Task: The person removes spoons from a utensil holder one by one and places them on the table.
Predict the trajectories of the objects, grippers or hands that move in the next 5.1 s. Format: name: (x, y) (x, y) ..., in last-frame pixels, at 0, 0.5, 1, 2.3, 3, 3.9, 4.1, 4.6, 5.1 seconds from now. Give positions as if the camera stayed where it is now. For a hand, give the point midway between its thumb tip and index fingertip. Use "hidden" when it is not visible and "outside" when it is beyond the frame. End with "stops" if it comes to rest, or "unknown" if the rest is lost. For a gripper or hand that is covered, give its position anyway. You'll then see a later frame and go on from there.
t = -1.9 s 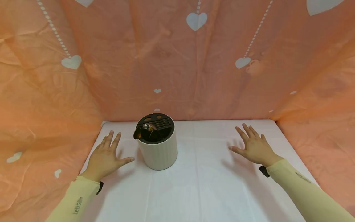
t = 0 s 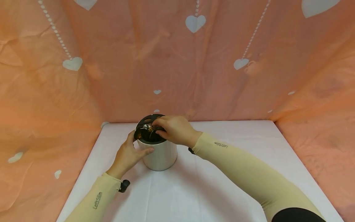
silver spoon with black handle: hidden (157, 127) (163, 118) (198, 160) (196, 166) stops
right hand: (153, 129) (156, 123) (162, 104) (198, 139) (195, 146) (192, 147) (192, 147) (192, 148) (194, 144)

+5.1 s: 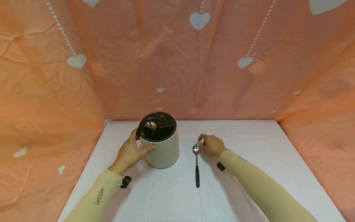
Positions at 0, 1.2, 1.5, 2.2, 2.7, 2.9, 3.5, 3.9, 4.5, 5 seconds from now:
silver spoon with white handle: hidden hidden hidden hidden hidden (160, 128) (167, 121) (187, 106) (209, 142) (215, 157)
right hand: (197, 143) (176, 125) (166, 124) (155, 130) (157, 129) (158, 125) (168, 102) (194, 84) (211, 119) (214, 136)

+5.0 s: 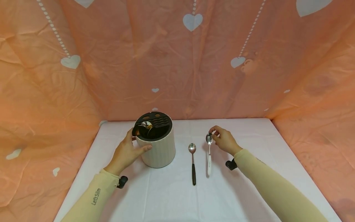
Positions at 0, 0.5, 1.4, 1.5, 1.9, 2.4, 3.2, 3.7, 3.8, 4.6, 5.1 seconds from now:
silver spoon with white handle: (210, 155) (208, 158) (206, 159) stops
right hand: (209, 134) (205, 139) (201, 141) (201, 141) (201, 142) (201, 143) (203, 131) (182, 118) (176, 117) (150, 128) (150, 130)

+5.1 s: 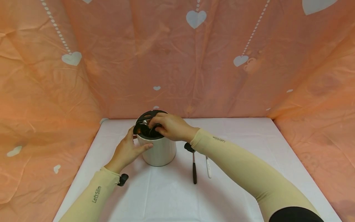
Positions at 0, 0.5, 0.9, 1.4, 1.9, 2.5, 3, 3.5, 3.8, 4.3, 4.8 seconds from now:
gold spoon with dark green handle: hidden (152, 126) (156, 122) (166, 115) (184, 112) (202, 127) (214, 140) (221, 149) (222, 153) (220, 156) (219, 156)
right hand: (151, 129) (153, 126) (156, 117) (167, 95) (186, 88) (201, 106) (211, 121) (217, 130) (219, 135) (216, 138) (213, 140)

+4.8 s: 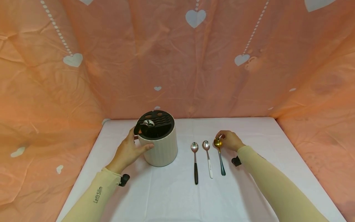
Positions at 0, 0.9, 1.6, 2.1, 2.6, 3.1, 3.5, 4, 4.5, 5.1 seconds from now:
long copper spoon: (137, 129) (137, 129) (137, 129) (137, 129) (137, 129) (137, 129) (138, 130) (142, 124) (153, 112) (184, 104)
right hand: (215, 140) (215, 142) (216, 134) (195, 119) (163, 117) (137, 123) (134, 127) (138, 118) (149, 93) (185, 76)

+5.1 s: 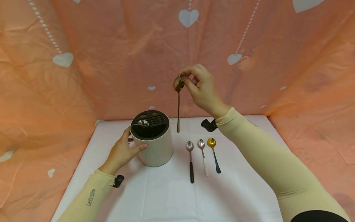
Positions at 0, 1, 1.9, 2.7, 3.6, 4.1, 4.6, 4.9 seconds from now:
long copper spoon: (179, 104) (217, 133) (232, 151) (231, 155) (229, 157) stops
right hand: (179, 76) (213, 110) (226, 127) (225, 132) (222, 134) stops

